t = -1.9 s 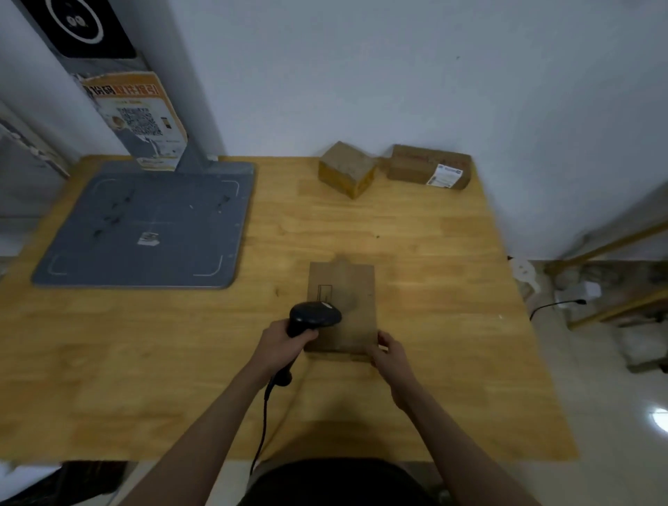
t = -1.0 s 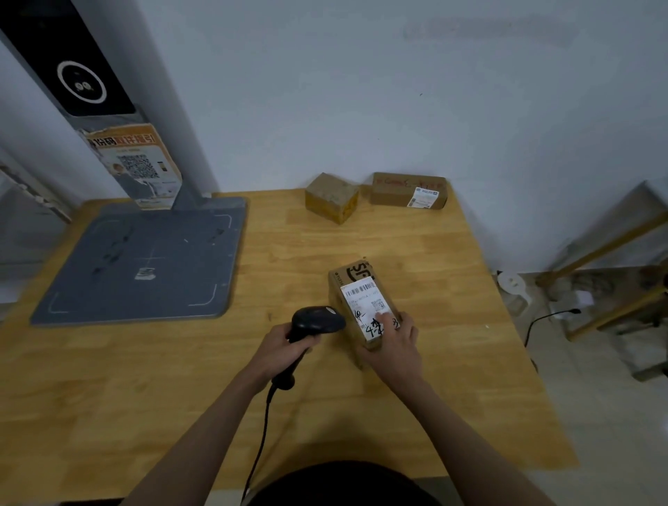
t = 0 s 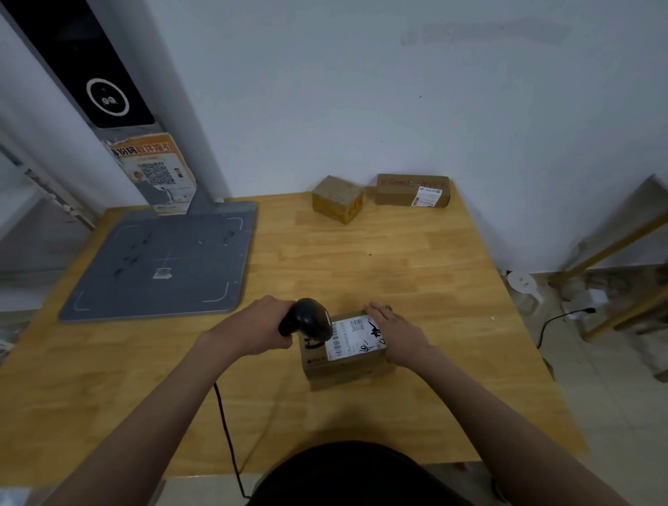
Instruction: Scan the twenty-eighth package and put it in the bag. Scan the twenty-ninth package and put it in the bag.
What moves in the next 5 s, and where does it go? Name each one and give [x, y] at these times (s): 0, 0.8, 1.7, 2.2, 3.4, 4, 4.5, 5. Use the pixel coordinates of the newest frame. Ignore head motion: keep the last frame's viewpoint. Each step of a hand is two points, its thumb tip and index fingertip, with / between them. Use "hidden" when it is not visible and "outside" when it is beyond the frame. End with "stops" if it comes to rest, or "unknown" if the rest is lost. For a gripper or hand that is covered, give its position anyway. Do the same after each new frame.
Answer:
black handheld barcode scanner: [305, 319] [291, 317] [306, 315] [329, 326] outside outside outside [397, 420]
cardboard box with black print and scribbled label: [343, 346] [345, 346] [356, 336] [376, 363] outside outside outside outside
left hand: [287, 340]/[299, 326] [268, 332]/[278, 325] [312, 340]/[312, 332] [328, 351]/[333, 338] outside outside outside [379, 442]/[383, 439]
right hand: [391, 350]/[367, 302] [388, 351]/[368, 303] [364, 350]/[400, 308] [374, 389]/[431, 372] outside outside outside [482, 477]/[493, 479]

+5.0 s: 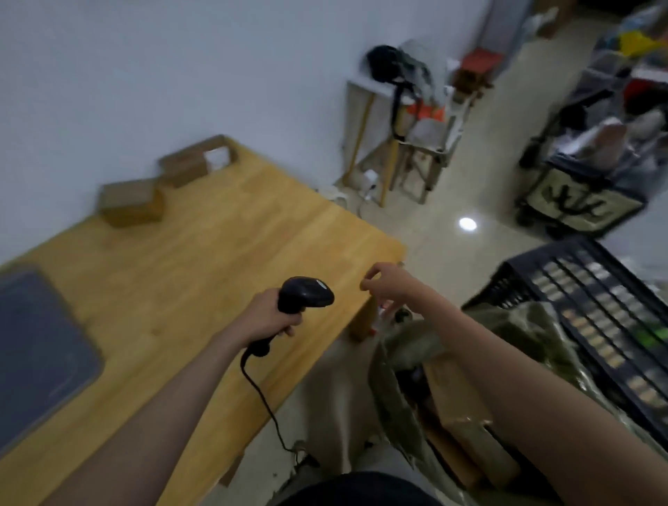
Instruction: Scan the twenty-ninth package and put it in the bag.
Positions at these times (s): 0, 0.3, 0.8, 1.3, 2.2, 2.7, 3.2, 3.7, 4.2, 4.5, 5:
black handheld barcode scanner: [300, 296] [207, 301] [168, 265] [92, 211] [96, 199] [109, 230] [189, 296] [168, 276] [184, 299] [192, 303] [189, 313]
small cardboard box with yellow tape: [132, 202] [132, 202] [132, 202] [132, 202] [124, 190] [146, 217] [212, 273] [210, 268] [217, 280] [215, 278] [218, 291]
left hand: [299, 319]/[300, 315] [212, 324]/[212, 320] [176, 285]/[175, 281] [104, 229]/[101, 227] [111, 204]/[102, 203] [123, 240]/[118, 243] [200, 304]/[197, 302] [187, 280]/[185, 279] [198, 301]/[186, 296] [204, 310]/[187, 301] [198, 325]/[186, 320]
right hand: [360, 283]/[367, 281] [276, 273]/[283, 269] [239, 226]/[243, 226] [173, 180]/[181, 185] [137, 198]/[148, 202] [167, 215]/[171, 220] [236, 260]/[233, 261] [233, 260]/[223, 243] [235, 267]/[224, 245] [255, 286]/[242, 272] [244, 299]/[217, 264]

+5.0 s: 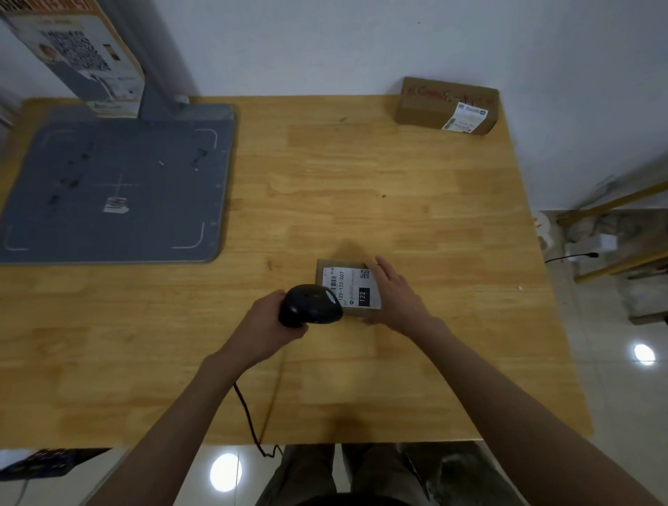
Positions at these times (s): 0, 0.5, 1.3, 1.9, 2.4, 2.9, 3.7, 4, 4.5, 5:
black handheld barcode scanner: [307, 306] [302, 284] [302, 289] [325, 278] [355, 297] [430, 406] outside outside outside outside
small cardboard box with yellow tape: [349, 287] [348, 289] [348, 288] [367, 299] [408, 345] outside outside outside outside outside
left hand: [303, 328]/[299, 308] [283, 290]/[296, 267] [284, 295]/[296, 274] [336, 296]/[331, 297] [361, 327]/[356, 324] [418, 442]/[415, 436] outside outside outside outside
right hand: [364, 324]/[371, 260] [369, 324]/[368, 263] [368, 324]/[367, 262] [372, 333]/[379, 269] [398, 369]/[438, 333] outside outside outside outside outside

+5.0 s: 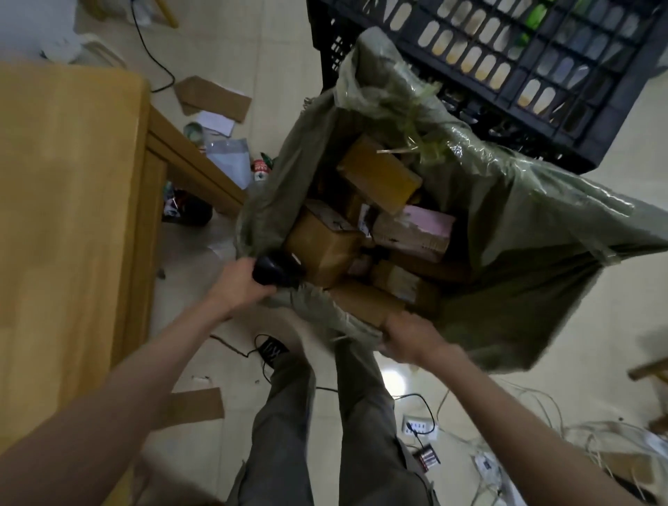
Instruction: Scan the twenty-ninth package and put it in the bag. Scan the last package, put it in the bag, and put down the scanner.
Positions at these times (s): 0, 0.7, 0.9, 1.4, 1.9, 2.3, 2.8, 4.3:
black handheld barcode scanner: [277, 269] [242, 311] [242, 314] outside hidden hidden hidden outside
large green woven bag: [417, 214] [396, 225] [401, 225] [21, 488] stops
left hand: [275, 290]/[267, 274] [238, 337]/[230, 333] [243, 337]/[235, 332] outside outside unknown
right hand: [375, 339]/[381, 332] [356, 378]/[368, 370] [350, 373]/[352, 354] [146, 282]/[141, 253] outside outside unknown

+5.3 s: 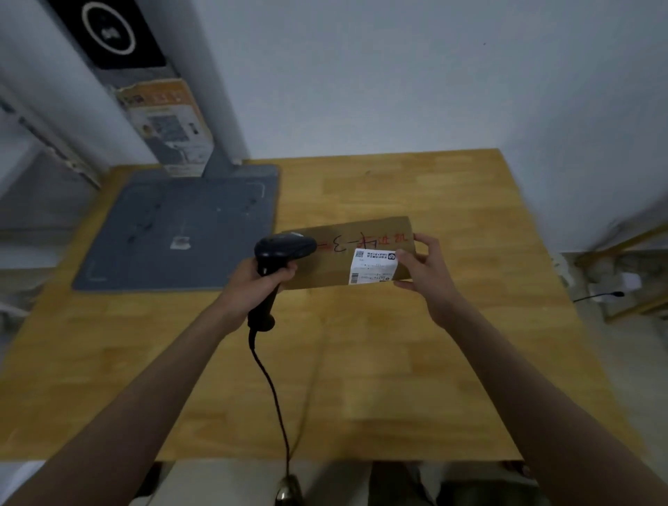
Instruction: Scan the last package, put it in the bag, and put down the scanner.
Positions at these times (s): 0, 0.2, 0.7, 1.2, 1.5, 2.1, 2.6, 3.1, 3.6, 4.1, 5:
black handheld barcode scanner: [279, 252] [194, 311] [67, 389] [103, 369] [102, 342] [173, 338] [169, 329] [220, 382] [237, 419] [249, 456] [245, 475]
long cardboard box with red writing: [347, 252] [310, 288] [285, 299] [336, 290] [342, 308] [350, 291] [347, 288] [334, 363] [342, 392] [336, 393] [333, 395]
left hand: [294, 272]/[296, 271] [212, 333]/[216, 330] [86, 417]/[104, 391] [125, 408]/[132, 374] [147, 404]/[124, 378] [186, 411]/[184, 323] [186, 390]/[189, 315] [222, 416]/[216, 405] [232, 441]/[230, 444] [244, 482]/[237, 486] [236, 501]/[231, 505]
right hand: [399, 252]/[410, 238] [335, 308]/[352, 289] [242, 397]/[284, 356] [264, 380]/[323, 342] [250, 403]/[265, 338] [282, 404]/[296, 331] [348, 394]/[334, 347] [340, 432]/[326, 389] [333, 455]/[327, 413] [321, 452]/[326, 404] [320, 453]/[327, 405]

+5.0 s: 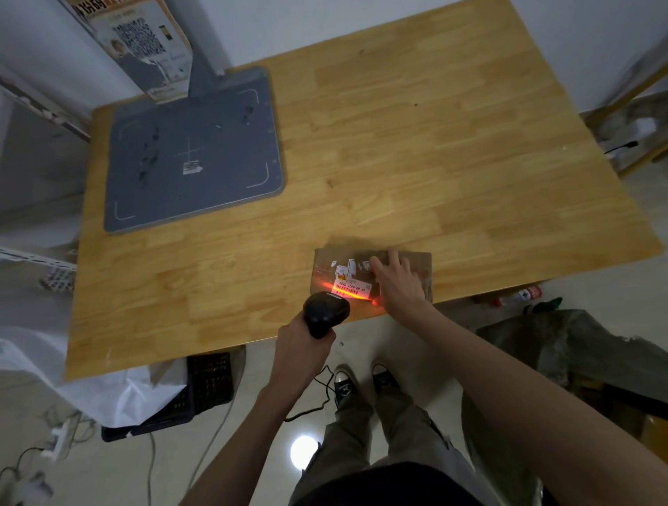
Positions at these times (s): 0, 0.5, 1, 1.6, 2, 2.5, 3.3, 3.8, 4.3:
black handheld barcode scanner: [325, 313] [322, 310] [311, 285] [389, 210] [477, 272] outside [593, 450] [562, 430] [621, 437]
long cardboard box with red writing: [371, 280] [371, 277] [381, 274] [455, 277] [504, 351] outside [573, 480] [563, 459] [623, 485]
left hand: [323, 331]/[320, 335] [322, 330]/[320, 337] [314, 306]/[310, 313] [412, 244]/[395, 230] [478, 320]/[476, 289] [666, 479]/[665, 449] [586, 461]/[589, 444] [552, 438]/[555, 424] [599, 452]/[610, 441]
right hand: [378, 302]/[376, 264] [380, 303]/[376, 264] [385, 303]/[384, 258] [446, 316]/[491, 252] [484, 391]/[563, 356] outside [539, 490]/[560, 480] [547, 470]/[580, 481] [596, 476]/[591, 473]

